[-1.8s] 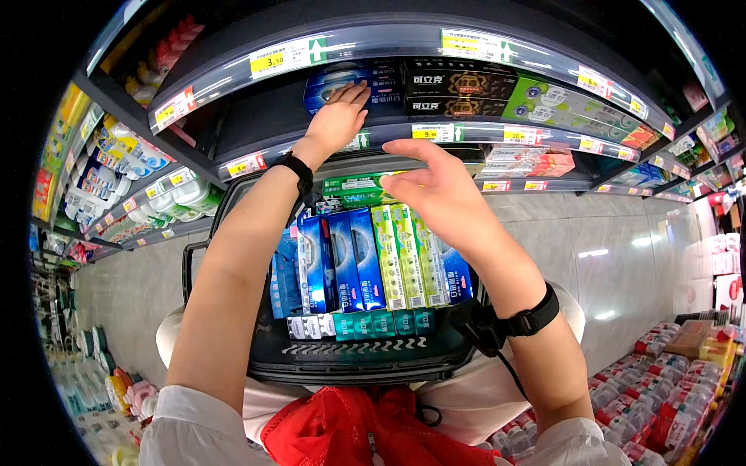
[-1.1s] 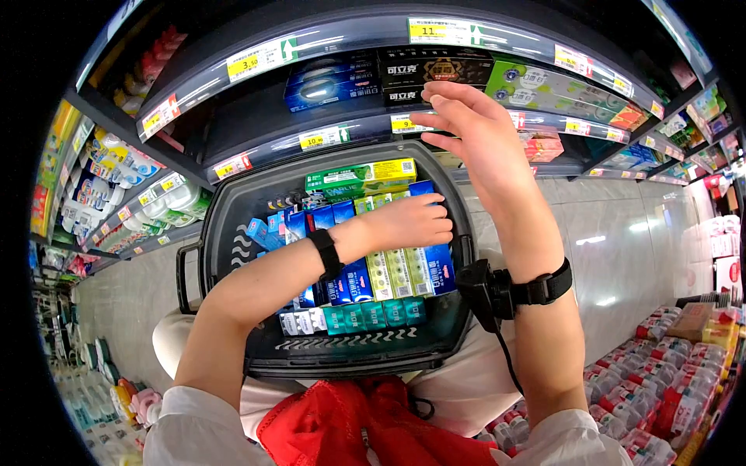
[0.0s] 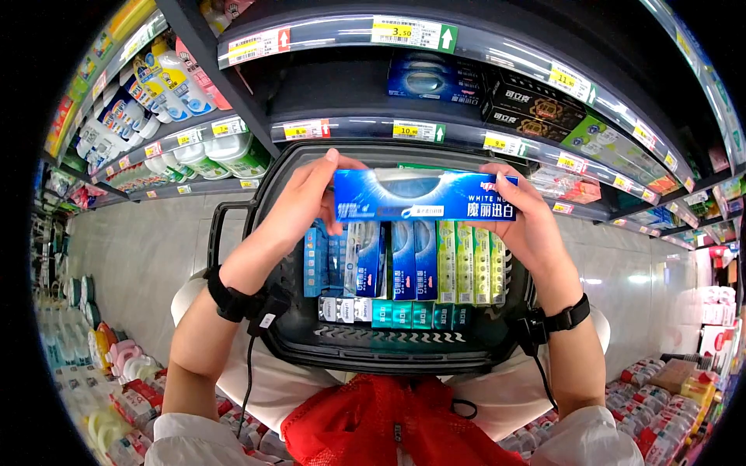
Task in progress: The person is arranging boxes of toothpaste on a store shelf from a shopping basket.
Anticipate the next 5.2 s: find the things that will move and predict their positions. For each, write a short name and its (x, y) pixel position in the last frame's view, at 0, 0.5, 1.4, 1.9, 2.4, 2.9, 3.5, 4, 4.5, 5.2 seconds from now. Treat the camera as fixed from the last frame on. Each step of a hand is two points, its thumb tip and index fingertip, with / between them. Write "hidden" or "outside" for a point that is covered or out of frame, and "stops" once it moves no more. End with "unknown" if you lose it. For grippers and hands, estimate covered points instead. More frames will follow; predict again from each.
blue White Now toothpaste box: (425, 196) (430, 249) (420, 241) (425, 241) (425, 241) (426, 240) (432, 236) (445, 203) (443, 213) (447, 224)
left hand: (337, 148)/(362, 175) (327, 160)/(366, 193) (326, 176)/(360, 198) (329, 179)/(360, 200) (330, 179)/(359, 199) (330, 178)/(358, 198) (335, 170)/(363, 196) (366, 191)/(365, 164) (363, 215)/(373, 174) (374, 229)/(385, 185)
right hand: (503, 169)/(483, 170) (505, 188)/(475, 196) (494, 194)/(464, 194) (494, 193)/(464, 193) (493, 193)/(462, 193) (493, 194)/(462, 193) (499, 188)/(470, 185) (515, 154)/(485, 157) (502, 158)/(476, 161) (504, 166)/(487, 175)

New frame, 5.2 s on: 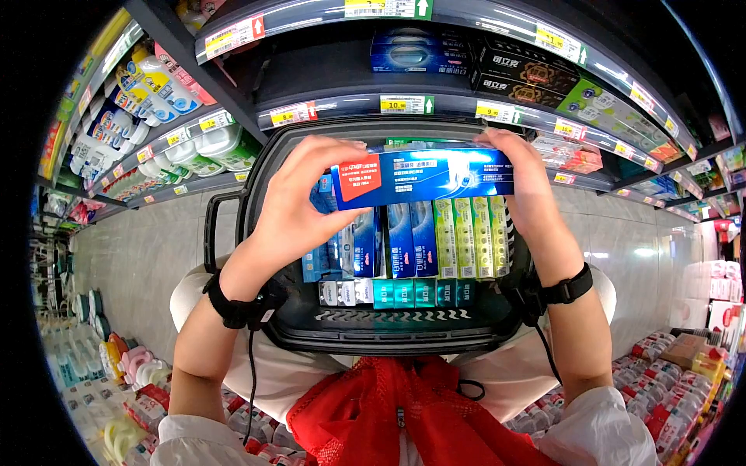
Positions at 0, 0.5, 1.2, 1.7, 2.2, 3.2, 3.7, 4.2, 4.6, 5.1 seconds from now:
blue White Now toothpaste box: (422, 176) (422, 181) (420, 181) (420, 182) (410, 162) (414, 74) (431, 67) stops
left hand: (360, 201)/(365, 152) (358, 208)/(370, 159) (358, 207)/(370, 161) (357, 208)/(372, 162) (328, 143)/(354, 155) (389, 83)/(390, 55) (417, 74)/(422, 57) (438, 28)/(428, 13) (457, 27)/(453, 14) (465, 59)/(440, 31)
right hand: (494, 127)/(477, 138) (493, 136)/(477, 144) (488, 138)/(477, 145) (488, 139)/(476, 145) (497, 122)/(462, 135) (500, 117)/(516, 95) (536, 103)/(554, 83) (523, 108)/(536, 86) (527, 110)/(533, 93) (502, 112)/(507, 94)

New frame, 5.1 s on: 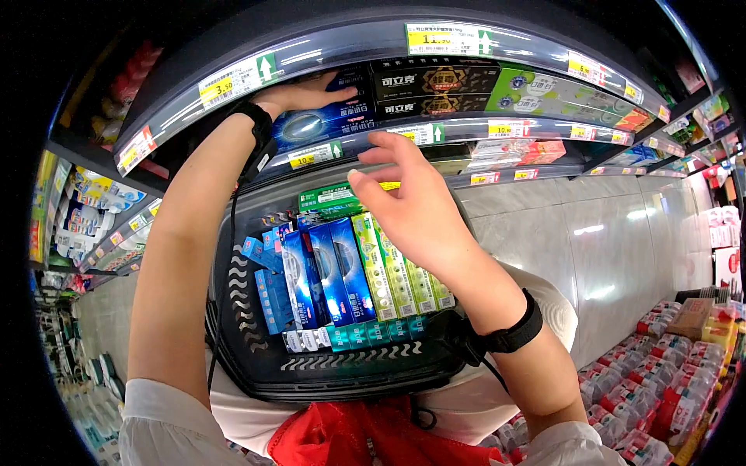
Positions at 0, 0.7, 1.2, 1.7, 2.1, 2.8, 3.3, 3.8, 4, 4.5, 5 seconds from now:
blue White Now toothpaste box: (329, 273) (329, 273) (329, 273) (329, 273) (329, 273) (329, 277) (312, 267) (321, 269) (320, 227) (301, 267) (306, 265)
left hand: (357, 91)/(335, 63) (349, 121)/(343, 72) (348, 111)/(340, 66) (349, 111)/(338, 65) (348, 111)/(339, 64) (326, 296)/(342, 286) (299, 296)/(291, 256) (271, 261)/(284, 248) (235, 239)/(264, 241) (199, 288)/(234, 265) (207, 276)/(245, 261)
right hand: (356, 173)/(374, 138) (337, 185)/(353, 153) (336, 187)/(354, 155) (332, 192)/(341, 158) (325, 198)/(337, 166) (327, 187)/(344, 159) (300, 214)/(313, 195) (309, 238)/(322, 216) (343, 173)/(344, 180) (338, 197)/(315, 214) (341, 214)/(321, 216)

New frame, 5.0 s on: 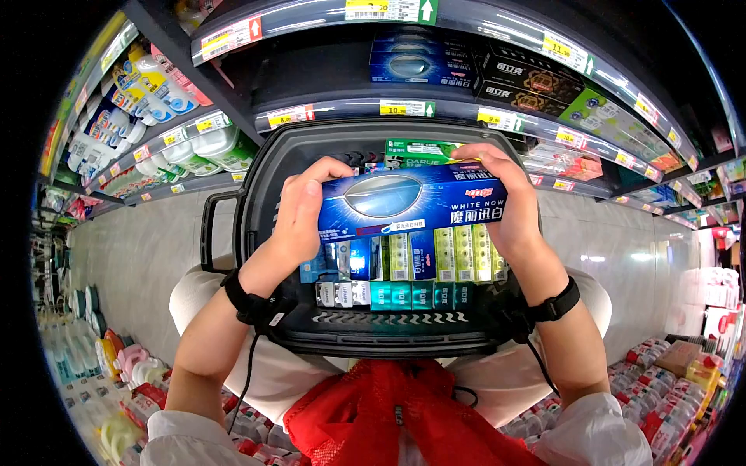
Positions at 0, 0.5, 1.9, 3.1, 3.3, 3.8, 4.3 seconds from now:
blue White Now toothpaste box: (410, 200) (404, 206) (418, 334) (414, 288) (409, 293) (397, 204) (423, 164)
left hand: (318, 175)/(349, 178) (312, 166)/(347, 183) (326, 359)/(375, 311) (310, 270)/(362, 248) (297, 271)/(339, 262) (304, 191)/(328, 178) (348, 194)/(345, 133)
right hand: (487, 154)/(459, 152) (485, 148)/(451, 153) (516, 346)/(452, 290) (527, 302)/(466, 266) (516, 292)/(459, 263) (479, 220)/(463, 175) (510, 144)/(478, 130)

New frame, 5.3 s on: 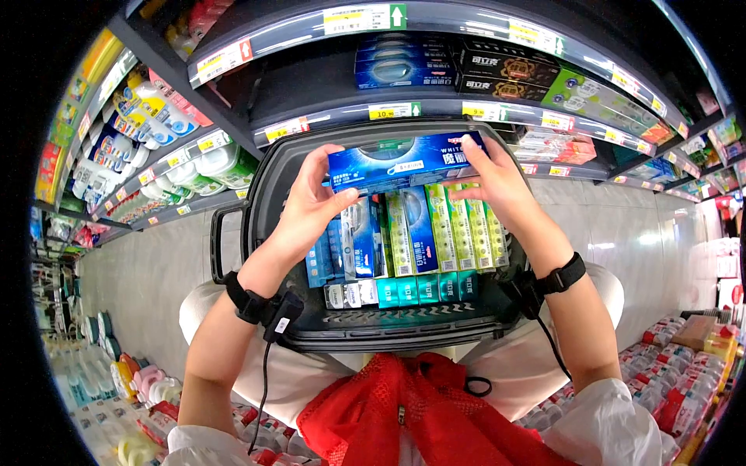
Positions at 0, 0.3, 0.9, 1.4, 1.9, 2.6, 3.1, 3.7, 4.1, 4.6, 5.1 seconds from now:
blue White Now toothpaste box: (407, 163) (411, 167) (375, 80) (411, 77) (406, 84) stops
blue White Now toothpaste box: (361, 236) (361, 236) (361, 236) (361, 236) (361, 236) (361, 236) (368, 223) (366, 197) (389, 173) (412, 154) (399, 211)
left hand: (355, 186)/(347, 147) (367, 187)/(362, 152) (328, 105)/(320, 77) (369, 85)/(370, 59) (370, 88)/(352, 62) (360, 72)/(348, 70) (379, 224)/(354, 208) (338, 169)/(401, 192) (310, 139)/(361, 156) (328, 163)/(353, 157) (398, 226)/(391, 198)
right hand: (465, 137)/(458, 135) (463, 161)/(469, 129) (494, 130)/(481, 124) (519, 114)/(498, 107) (513, 117)/(492, 113) (505, 114)/(483, 118) (483, 122)/(465, 128) (426, 151)/(420, 145) (463, 127)/(445, 138) (498, 106)/(477, 124) (424, 152)/(422, 148)

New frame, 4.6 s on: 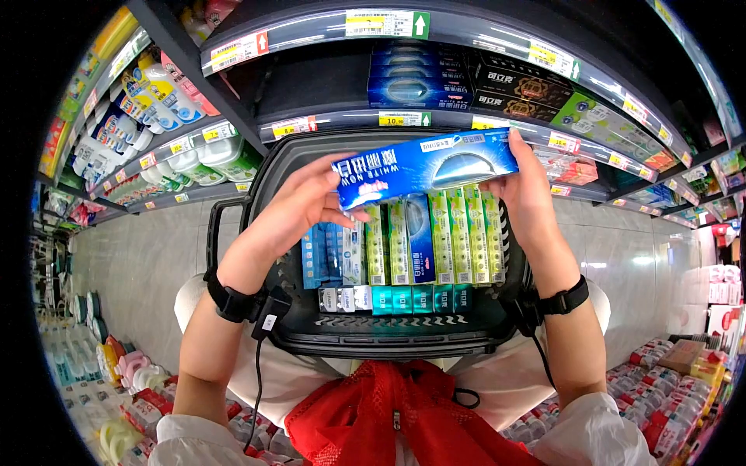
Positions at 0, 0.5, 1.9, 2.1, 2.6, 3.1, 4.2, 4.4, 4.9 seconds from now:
blue White Now toothpaste box: (425, 169) (404, 224) (424, 172) (414, 175) (393, 197) (378, 200) (414, 64) (430, 64) (433, 67)
left hand: (339, 169)/(363, 164) (402, 238)/(396, 208) (314, 153)/(339, 141) (296, 149)/(334, 143) (278, 162)/(347, 168) (286, 156)/(344, 171) (374, 70)/(375, 47) (394, 64)/(397, 42) (401, 62)/(404, 40)
right hand: (513, 128)/(490, 143) (435, 167)/(432, 161) (526, 135)/(487, 148) (521, 137)/(476, 142) (507, 145)/(469, 148) (496, 150)/(458, 153) (465, 145)/(468, 122) (482, 147)/(479, 129) (466, 155)/(464, 138)

